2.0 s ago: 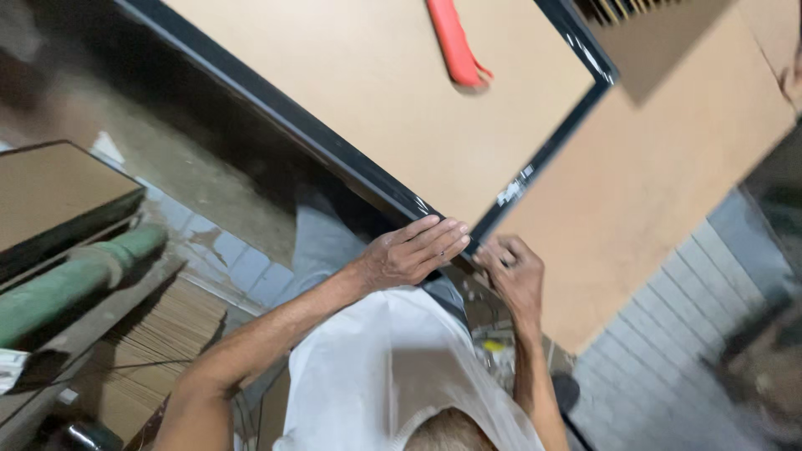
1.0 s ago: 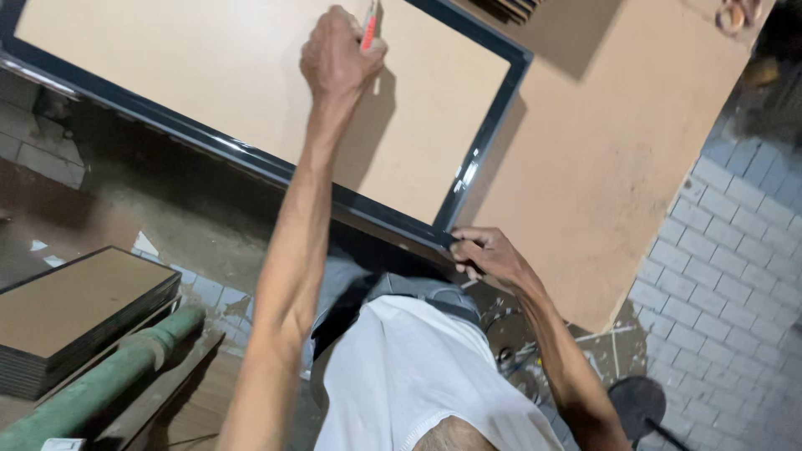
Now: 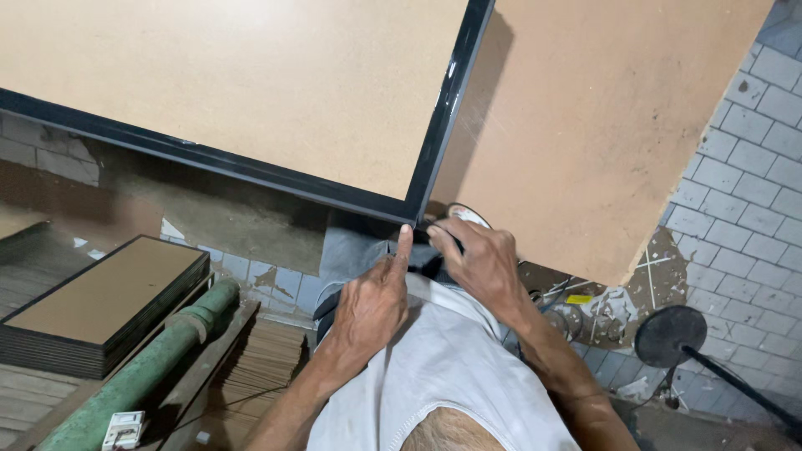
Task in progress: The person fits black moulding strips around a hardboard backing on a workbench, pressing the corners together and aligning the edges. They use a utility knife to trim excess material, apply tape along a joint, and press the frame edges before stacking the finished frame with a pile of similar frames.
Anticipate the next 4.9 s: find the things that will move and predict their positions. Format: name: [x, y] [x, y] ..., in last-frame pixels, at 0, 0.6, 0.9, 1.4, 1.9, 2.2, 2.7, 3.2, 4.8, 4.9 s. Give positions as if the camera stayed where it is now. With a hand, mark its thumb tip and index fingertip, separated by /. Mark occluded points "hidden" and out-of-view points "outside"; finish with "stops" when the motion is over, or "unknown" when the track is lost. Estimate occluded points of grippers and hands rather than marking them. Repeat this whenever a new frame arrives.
red utility knife: hidden outside outside outside outside outside [215, 65] stops
black tape roll: [461, 225] [460, 184] [482, 185] outside outside outside [325, 28] outside [546, 46] [545, 47]
black-edged hardboard picture frame: [213, 63] [190, 7] [197, 32] outside outside outside stops
left hand: [395, 286]/[397, 226] outside outside outside outside outside [295, 6]/outside outside unknown
right hand: [436, 228]/[439, 222] [419, 194]/[458, 168] [440, 183]/[480, 166] outside outside outside [304, 39]/[299, 26] outside [510, 36]/[520, 36] [509, 37]/[519, 37]

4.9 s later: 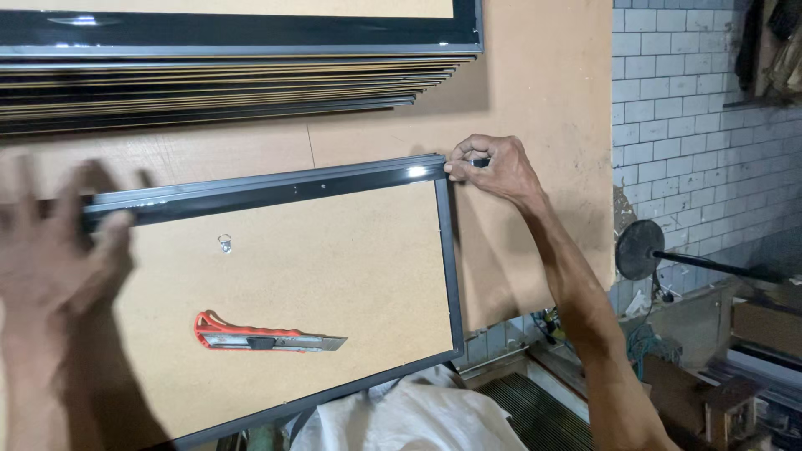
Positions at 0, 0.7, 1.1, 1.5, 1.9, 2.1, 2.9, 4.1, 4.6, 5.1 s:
red utility knife: [267, 336] [267, 336] [267, 336] [278, 339] [375, 263] [425, 212] [340, 288] [346, 319] stops
black tape roll: [480, 163] [470, 169] [481, 181] [471, 169] [453, 168] [448, 169] [471, 218] [454, 332] [444, 386] [429, 364]
right hand: [450, 167]/[455, 160] [447, 170]/[443, 156] [459, 162]/[456, 159] [452, 145]/[451, 146] [430, 144]/[435, 149] [423, 146]/[426, 151] [478, 206]/[465, 193] [448, 328]/[464, 294] [450, 386]/[457, 370] [434, 352]/[439, 340]

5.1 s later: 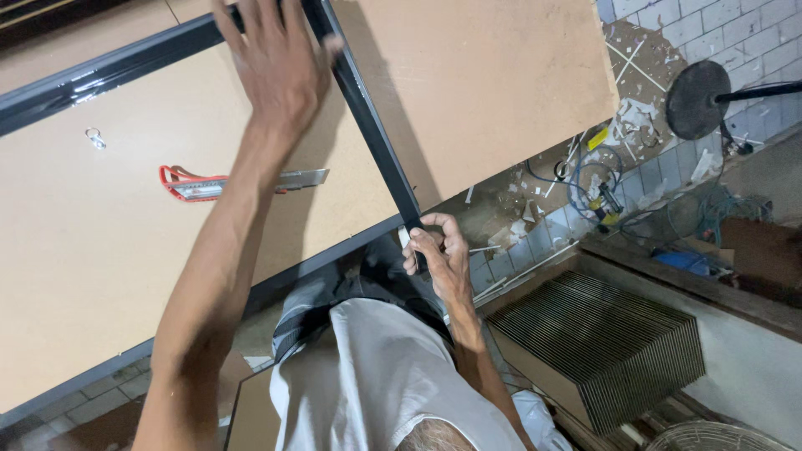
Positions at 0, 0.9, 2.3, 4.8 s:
red utility knife: [238, 183] [238, 183] [373, 217] [137, 268]
black tape roll: [415, 248] [412, 241] [495, 238] [133, 407]
left hand: [365, 68]/outside [340, 115]/[308, 44] [386, 246]/[407, 214] unknown
right hand: [415, 233]/[422, 222] [416, 218]/[410, 222] [495, 241]/[492, 238] [139, 399]/[149, 381]

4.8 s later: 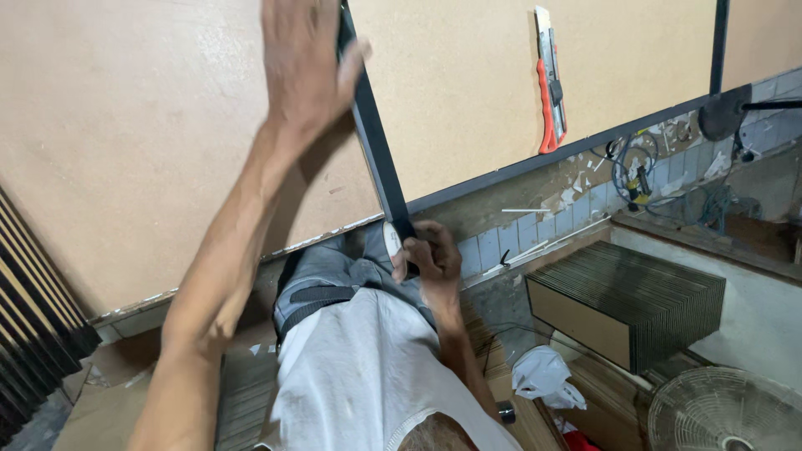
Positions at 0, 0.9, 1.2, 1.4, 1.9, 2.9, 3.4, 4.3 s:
red utility knife: [550, 85] [550, 85] [540, 87] [486, 123] [326, 227] [316, 199] [317, 206] [600, 40]
black tape roll: [401, 249] [389, 245] [383, 244] [383, 249] [396, 249] [689, 88] [697, 84] [672, 60]
black-edged hardboard picture frame: [533, 56] [533, 56] [533, 56] [533, 56] [533, 56] [486, 49] [490, 49] [687, 48]
right hand: [413, 241]/[414, 228] [388, 224]/[379, 226] [378, 222]/[372, 233] [378, 223]/[369, 233] [388, 221]/[380, 231] [662, 110]/[705, 67] [670, 100]/[702, 63] [663, 82]/[636, 63]

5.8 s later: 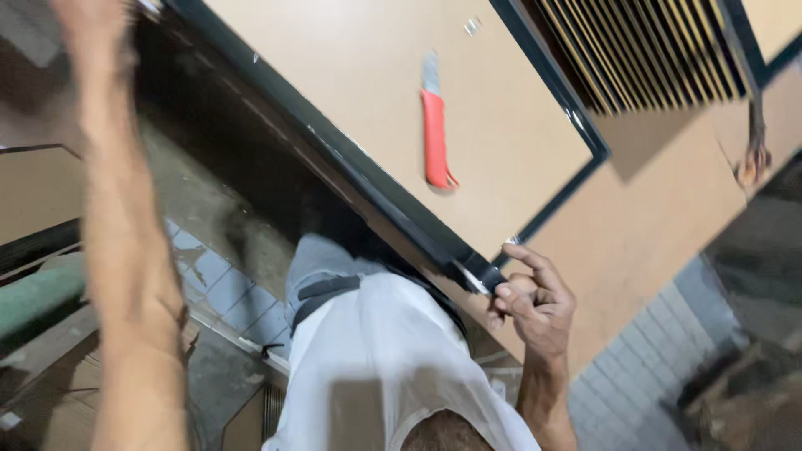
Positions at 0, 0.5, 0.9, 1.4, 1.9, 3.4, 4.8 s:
black tape roll: [482, 277] [508, 317] [492, 305] [483, 299] [479, 299] [457, 302] [636, 275]
black-edged hardboard picture frame: [376, 75] [376, 75] [376, 75] [376, 75] [376, 75] [376, 75] outside
right hand: [498, 279]/[506, 244] [490, 301]/[496, 299] [478, 291]/[481, 290] [470, 287]/[471, 285] [471, 283]/[473, 286] [451, 293]/[443, 292] [605, 252]/[627, 259]

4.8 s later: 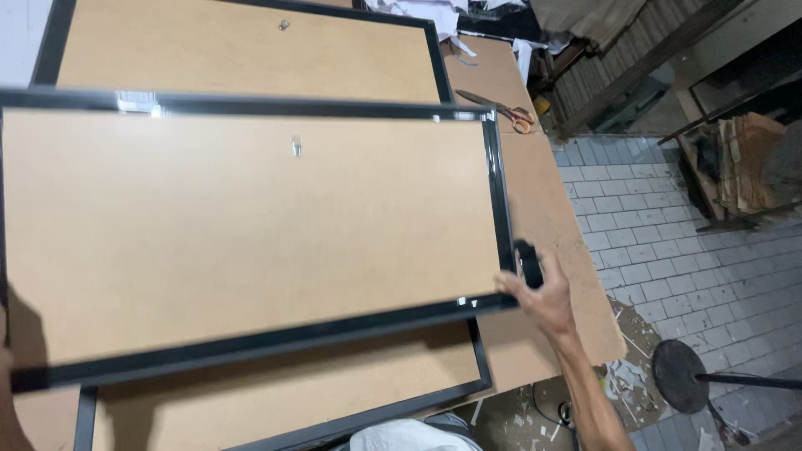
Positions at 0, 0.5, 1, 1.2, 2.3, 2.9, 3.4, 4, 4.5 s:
red utility knife: hidden hidden hidden [174, 215] [338, 366] stops
black tape roll: [528, 264] [472, 125] [472, 138] [497, 188] [389, 251] [390, 242] [487, 234] [484, 241] [477, 245]
black-edged hardboard picture frame: [257, 232] [250, 78] [250, 87] [372, 158] stops
right hand: [500, 274]/[515, 259] [451, 144]/[472, 117] [455, 167]/[470, 130] [467, 202]/[483, 188] [399, 254]/[383, 223] [394, 243]/[380, 215] [469, 239]/[469, 226] [464, 247]/[469, 242] [457, 249]/[459, 245]

